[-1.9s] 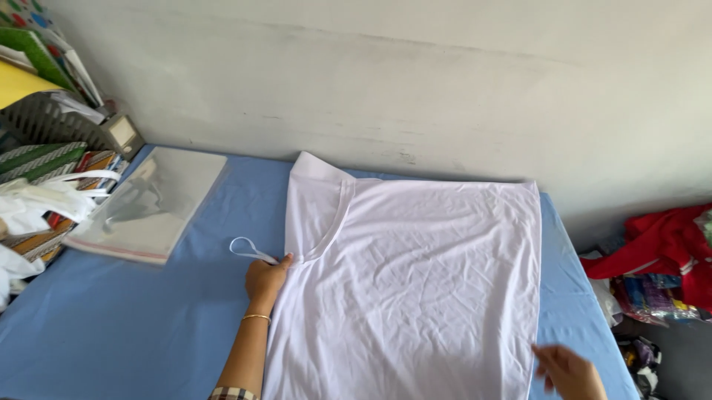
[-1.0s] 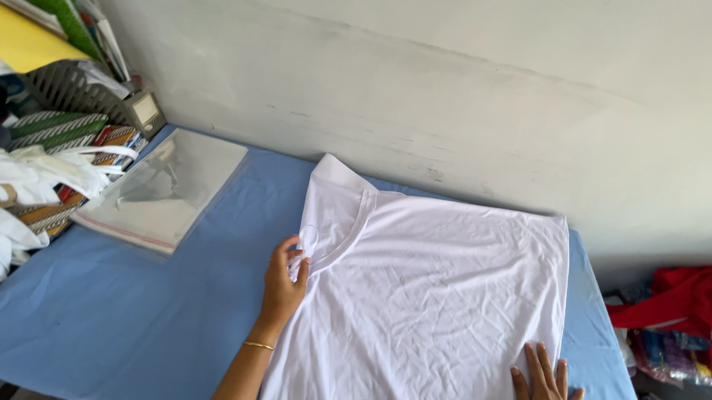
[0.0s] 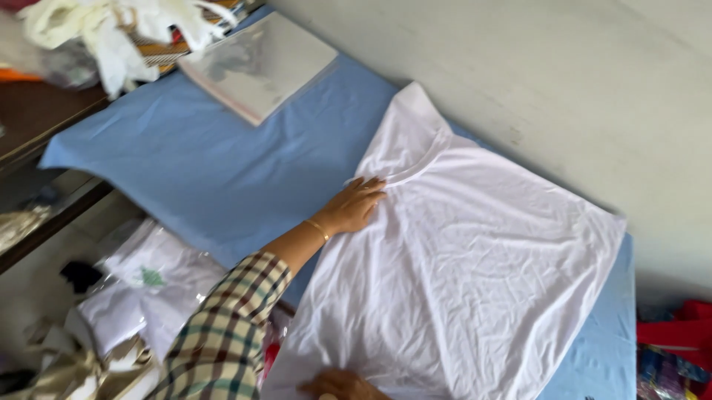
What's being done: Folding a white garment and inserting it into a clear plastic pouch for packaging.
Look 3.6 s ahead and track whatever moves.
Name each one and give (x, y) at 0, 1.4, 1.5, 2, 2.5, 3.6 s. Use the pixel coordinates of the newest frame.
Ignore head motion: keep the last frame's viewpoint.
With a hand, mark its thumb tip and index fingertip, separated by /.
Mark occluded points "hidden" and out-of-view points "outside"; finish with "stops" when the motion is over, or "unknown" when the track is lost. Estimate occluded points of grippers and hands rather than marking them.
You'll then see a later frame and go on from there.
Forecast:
white garment: (439, 272) (454, 202) (453, 200) (454, 222) (449, 221) (447, 222)
right hand: outside/(295, 383) (412, 153)/(418, 130) (427, 140)/(426, 139) (501, 162)/(509, 158) (553, 327)/(563, 326) (553, 331)/(563, 326)

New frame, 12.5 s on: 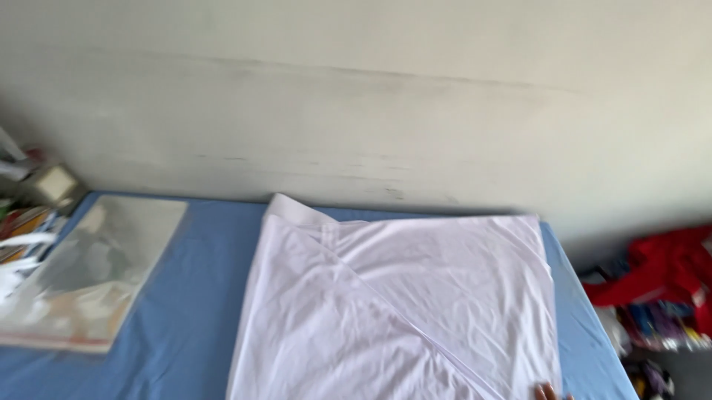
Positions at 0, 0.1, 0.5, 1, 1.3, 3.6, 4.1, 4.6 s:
white garment: (395, 317) (395, 317) (395, 317) (372, 261) (371, 266) (390, 346) (392, 343) (391, 308)
right hand: (500, 371)/(507, 336) (486, 357)/(488, 324) (354, 245)/(355, 234) (312, 226)/(311, 213) (309, 258)/(294, 235) outside outside (534, 304)/(521, 310)

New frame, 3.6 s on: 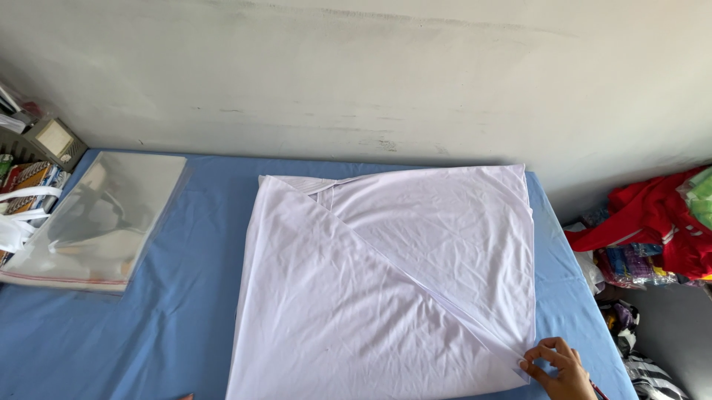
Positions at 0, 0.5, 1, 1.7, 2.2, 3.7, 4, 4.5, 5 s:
white garment: (384, 289) (387, 285) (384, 240) (375, 215) (375, 232) (394, 324) (396, 321) (400, 317) (392, 321)
right hand: (522, 362)/(523, 360) (523, 383)/(512, 370) (515, 238)/(503, 244) (447, 174)/(453, 173) (502, 231)/(523, 243) (478, 269)/(491, 261) (466, 259)/(470, 260) (478, 256)/(483, 259) (502, 268)/(512, 271)

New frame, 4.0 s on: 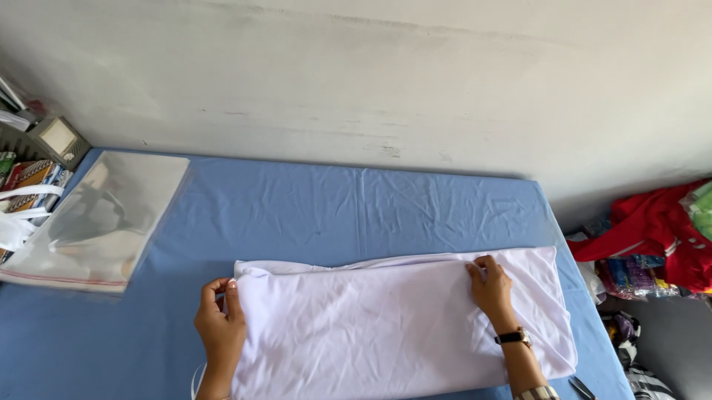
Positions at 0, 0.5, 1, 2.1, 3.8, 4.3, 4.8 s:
white garment: (400, 328) (405, 324) (395, 328) (402, 327) (409, 316) (470, 305) (470, 305)
left hand: (231, 285)/(230, 283) (237, 280)/(230, 276) (215, 381)/(198, 372) (228, 377)/(226, 391) unknown
right hand: (470, 266)/(474, 267) (482, 264)/(487, 266) (506, 276)/(515, 279) (492, 279)/(502, 279) (546, 344)/(561, 343) (467, 290)/(469, 259) (566, 323)/(581, 323)

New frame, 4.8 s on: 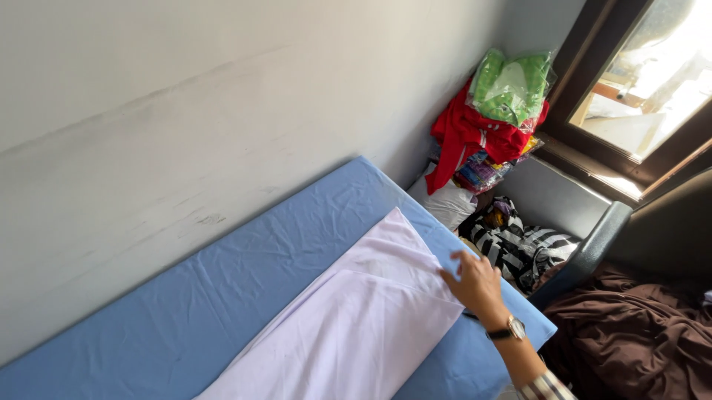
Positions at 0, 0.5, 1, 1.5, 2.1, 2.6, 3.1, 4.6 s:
white garment: (339, 333) (374, 312) (344, 329) (336, 341) (337, 340) (283, 388) outside outside
left hand: (242, 385)/(233, 363) (380, 232)/(367, 220) (333, 260)/(346, 251) (341, 263)/(341, 256) (376, 258)/(378, 237) (392, 251)/(359, 254) (312, 267)/(321, 272) outside
right hand: (434, 271)/(446, 260) (438, 302)/(458, 301) (438, 328)/(432, 320) (434, 341)/(424, 335) (433, 340)/(439, 341) unknown

